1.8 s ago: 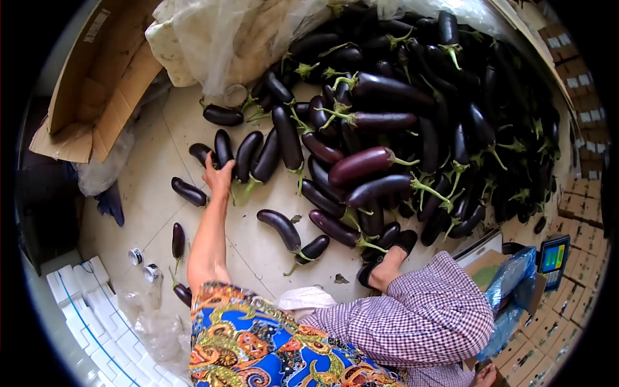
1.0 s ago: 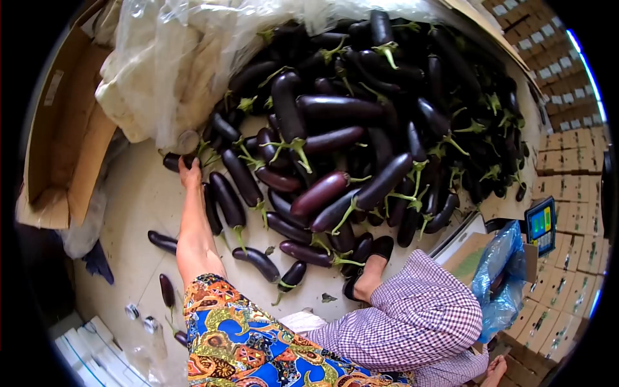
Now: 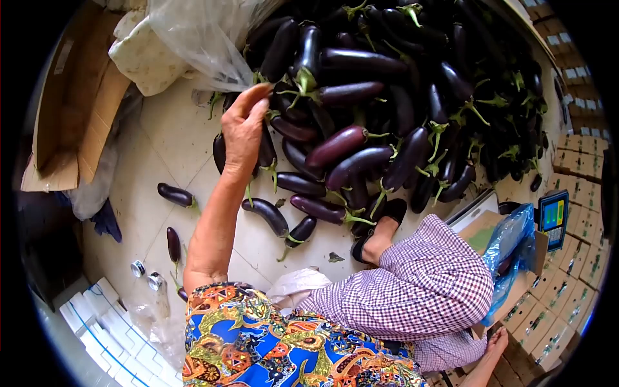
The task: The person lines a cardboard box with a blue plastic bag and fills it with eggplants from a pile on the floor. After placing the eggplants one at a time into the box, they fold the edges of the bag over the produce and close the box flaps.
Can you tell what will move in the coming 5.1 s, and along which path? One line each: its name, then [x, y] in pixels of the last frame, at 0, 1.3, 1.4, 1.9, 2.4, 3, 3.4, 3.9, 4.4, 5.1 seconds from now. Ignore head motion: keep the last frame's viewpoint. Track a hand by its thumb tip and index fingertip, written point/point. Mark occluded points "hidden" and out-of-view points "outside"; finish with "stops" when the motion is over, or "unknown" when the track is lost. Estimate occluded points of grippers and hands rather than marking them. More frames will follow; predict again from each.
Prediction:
small purple eggplant: [292, 130] [298, 134] [298, 142] [241, 274] [224, 275] [224, 275] hidden hidden hidden hidden
small dark eggplant: [175, 194] [175, 194] [175, 194] [174, 194] [201, 172] [360, 102] [381, 137] hidden hidden hidden
curved dark eggplant: [268, 215] [268, 215] [268, 215] [268, 215] [268, 215] [269, 208] [278, 178] hidden hidden hidden
short dark eggplant: [301, 231] [301, 231] [301, 231] [301, 231] [301, 231] [301, 231] [310, 205] hidden hidden hidden
left hand: [263, 101]/[265, 87] [283, 142]/[289, 120] [281, 158]/[290, 134] [197, 198]/[184, 190] [216, 177]/[203, 165] [300, 247]/[297, 228] [317, 234]/[306, 212] [348, 247]/[351, 243] [349, 228]/[346, 225] [396, 240]/[393, 238]
right hand: [505, 328]/[501, 328] [504, 320]/[500, 322] [504, 319]/[500, 321] [505, 319]/[501, 320] [505, 327]/[502, 326] [499, 323]/[497, 320] [499, 322]/[499, 318] [502, 338]/[500, 336] [503, 315]/[499, 313] [453, 334]/[451, 331]

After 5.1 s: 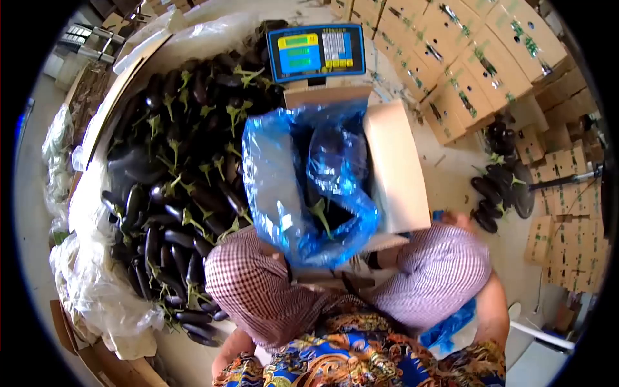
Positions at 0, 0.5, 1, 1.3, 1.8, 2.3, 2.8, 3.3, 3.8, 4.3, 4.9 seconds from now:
blue plastic bag: [309, 184] [309, 184] [312, 188] [317, 191] [310, 193] [308, 199] [324, 210] [326, 205] [318, 194] [320, 190] [333, 180]
left hand: [271, 277]/[275, 274] [197, 223]/[203, 211] [294, 128]/[294, 122] [314, 155]/[317, 151] [282, 132]/[278, 108] [248, 116]/[248, 113] [296, 207]/[314, 182] [320, 201]/[324, 193] [286, 196]/[292, 191] [281, 191]/[292, 180] [370, 152]/[374, 149]
right hand: [444, 219]/[443, 217] [352, 189]/[364, 163] [362, 132]/[370, 112] [373, 109]/[375, 103] [356, 183]/[353, 180] [350, 176]/[340, 166] [381, 225]/[362, 213] [365, 185]/[340, 148] [354, 172]/[346, 157] [355, 185]/[351, 184] [331, 206]/[336, 205]

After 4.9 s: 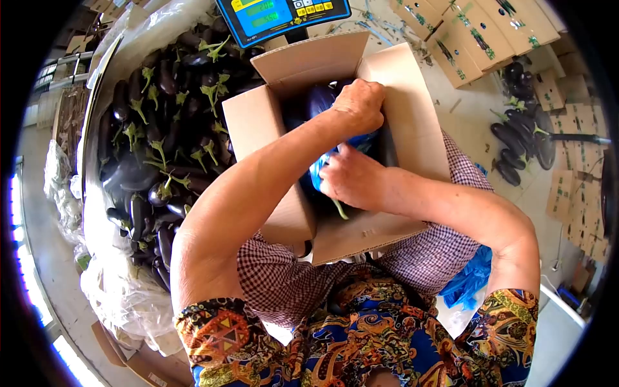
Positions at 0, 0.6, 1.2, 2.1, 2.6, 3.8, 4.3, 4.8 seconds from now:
cardboard box: [337, 150] [337, 150] [337, 150] [337, 150] [329, 151] [327, 152] [332, 145] [317, 152]
blue plastic bag: [331, 150] [349, 128] [341, 139] [331, 151] [330, 141] [338, 143] stops
left hand: [372, 112]/[377, 107] [362, 152]/[375, 137] [319, 146]/[318, 138] [337, 113]/[341, 105] [309, 92]/[312, 84] [336, 161]/[341, 124] [337, 186]/[360, 151] [337, 186]/[350, 157]
right hand: [330, 187]/[337, 185] [334, 116]/[345, 119] [362, 117]/[367, 117] [352, 151]/[341, 145] [357, 167]/[339, 143] [354, 194]/[356, 159] [353, 196]/[369, 173] [362, 158]/[376, 107]

